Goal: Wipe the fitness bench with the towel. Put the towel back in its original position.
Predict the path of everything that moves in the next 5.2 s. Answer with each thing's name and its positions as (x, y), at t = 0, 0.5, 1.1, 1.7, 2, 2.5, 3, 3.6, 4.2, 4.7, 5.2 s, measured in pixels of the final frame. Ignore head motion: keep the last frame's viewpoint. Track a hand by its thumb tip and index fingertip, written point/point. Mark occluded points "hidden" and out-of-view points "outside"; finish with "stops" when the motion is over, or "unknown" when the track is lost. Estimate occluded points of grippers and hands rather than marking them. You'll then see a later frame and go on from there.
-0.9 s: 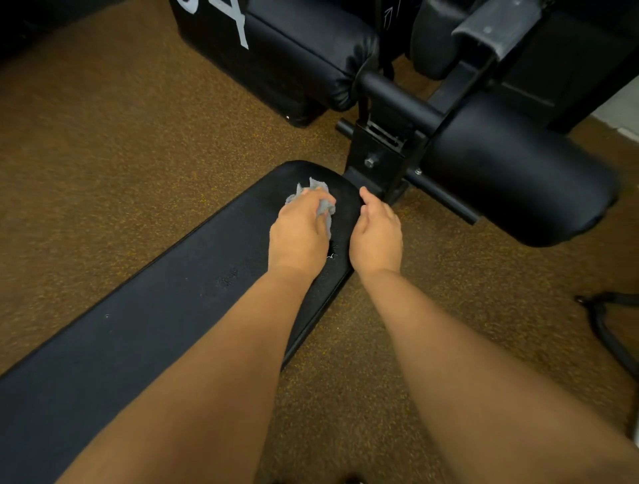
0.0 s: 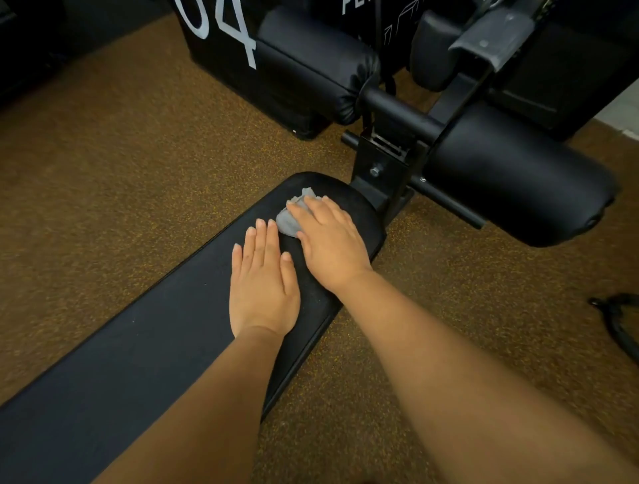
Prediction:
small gray towel: (299, 212) (322, 234) (339, 271) (352, 222) (348, 219) (317, 204) (293, 189) (339, 196) (310, 175) (322, 194) (380, 257)
left hand: (282, 254)/(268, 219) (280, 253)/(270, 220) (282, 253)/(271, 220) (288, 255)/(274, 221) (293, 254)/(274, 217) (294, 255)/(274, 219) (294, 255)/(274, 218) (338, 199)/(339, 176) (300, 173)/(302, 159) (321, 200)/(324, 186) (388, 273)/(394, 260)
right hand: (302, 230)/(293, 201) (340, 251)/(317, 238) (377, 281)/(338, 275) (380, 233)/(349, 211) (357, 231)/(338, 211) (325, 206)/(302, 191) (296, 189)/(283, 156) (374, 189)/(374, 177) (381, 193)/(379, 180) (412, 191)/(404, 183) (442, 222)/(406, 214)

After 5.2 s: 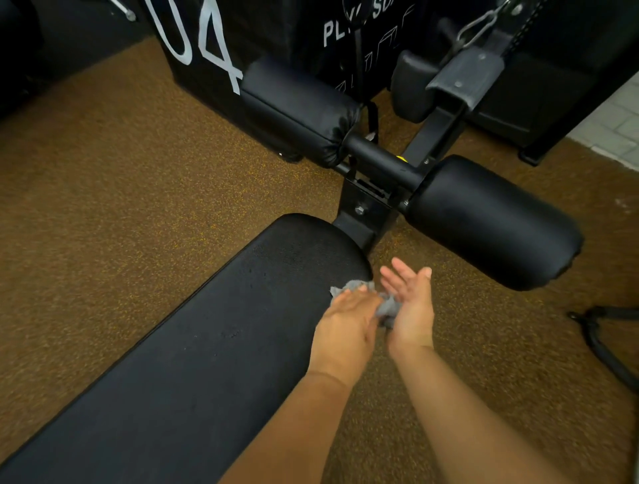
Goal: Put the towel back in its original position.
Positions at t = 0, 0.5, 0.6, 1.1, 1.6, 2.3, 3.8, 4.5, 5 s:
small gray towel: (367, 300) (361, 316) (367, 320) (384, 307) (374, 335) (400, 207) (535, 202) (518, 215) (503, 213)
left hand: (376, 317)/(380, 303) (340, 298)/(373, 299) (328, 291)/(376, 300) (349, 286)/(353, 278) (385, 261)/(391, 237) (305, 132)/(320, 153) (487, 164)/(488, 164) (535, 173)/(531, 156) (452, 239)/(519, 162)
right hand: (424, 268)/(390, 257) (379, 327)/(384, 299) (378, 332)/(379, 309) (439, 304)/(425, 289) (413, 288)/(400, 262) (501, 241)/(469, 197) (598, 215)/(580, 219) (550, 186)/(549, 161) (491, 246)/(533, 173)

